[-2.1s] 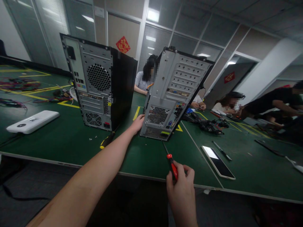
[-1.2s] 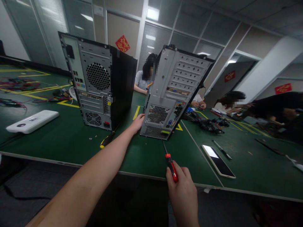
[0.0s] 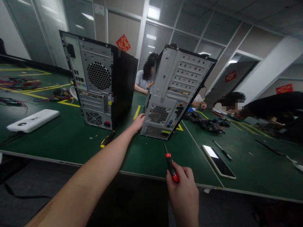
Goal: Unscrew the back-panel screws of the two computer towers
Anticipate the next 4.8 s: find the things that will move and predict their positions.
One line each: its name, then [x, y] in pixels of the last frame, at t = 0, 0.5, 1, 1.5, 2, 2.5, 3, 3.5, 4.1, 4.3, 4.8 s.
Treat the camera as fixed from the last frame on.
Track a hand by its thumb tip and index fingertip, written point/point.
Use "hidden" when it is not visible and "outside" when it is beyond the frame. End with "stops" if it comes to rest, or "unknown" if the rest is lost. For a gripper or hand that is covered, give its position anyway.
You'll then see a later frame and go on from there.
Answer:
right hand: [171, 171]/[171, 163] [170, 169]/[171, 164] [170, 168]/[171, 164] [172, 170]/[172, 162] [169, 166]/[170, 165] [169, 167]/[170, 161] [169, 165]/[169, 162] [172, 164]/[171, 160] [169, 163]/[169, 160] stops

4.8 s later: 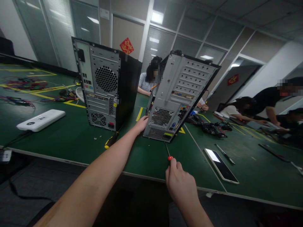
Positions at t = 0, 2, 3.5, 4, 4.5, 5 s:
red and black screwdriver: [170, 160] [172, 161] [169, 178] [167, 180] [164, 178] [162, 173]
small silver screw: [149, 146] [149, 146] [143, 144] [144, 149] [142, 147] [144, 143]
right hand: [170, 166]/[170, 163] [172, 165]/[172, 166] [173, 188]/[169, 182] [170, 191]/[167, 181] [169, 186]/[164, 178] [162, 181]/[158, 176]

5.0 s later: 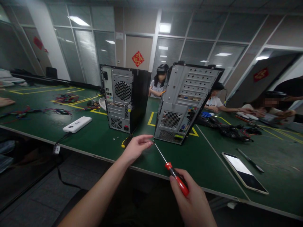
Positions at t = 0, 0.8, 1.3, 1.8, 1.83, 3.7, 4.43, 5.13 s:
red and black screwdriver: [171, 170] [169, 161] [170, 162] [170, 163] [170, 164] [166, 157] [165, 157] [161, 156]
small silver screw: [154, 143] [159, 141] [161, 141] [161, 142] [161, 142] hidden hidden hidden
left hand: [152, 143]/[153, 137] [158, 121]/[159, 120] unknown
right hand: [171, 176]/[168, 173] [168, 165]/[168, 165] [170, 166]/[170, 166] [170, 168]/[170, 167] [170, 168]/[170, 167] [166, 161]/[166, 163] [165, 161]/[165, 161] [160, 165]/[160, 154]

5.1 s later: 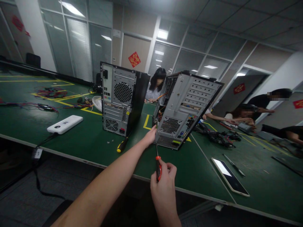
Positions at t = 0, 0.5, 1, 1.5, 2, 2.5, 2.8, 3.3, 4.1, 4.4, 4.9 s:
right hand: [157, 171]/[157, 159] [160, 167]/[159, 162] [160, 173]/[155, 165] [158, 167]/[157, 161] [160, 174]/[156, 167] [161, 170]/[160, 161] [157, 171]/[155, 165] [157, 168]/[155, 161] [158, 168]/[157, 163] [156, 169]/[154, 167] [158, 170]/[157, 161]

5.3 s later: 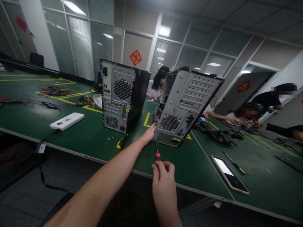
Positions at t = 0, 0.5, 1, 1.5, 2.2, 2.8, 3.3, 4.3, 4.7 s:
right hand: [156, 166]/[154, 163] [156, 168]/[156, 159] [155, 167]/[151, 165] [158, 172]/[154, 164] [156, 170]/[153, 162] [156, 168]/[155, 158] [156, 171]/[153, 162] stops

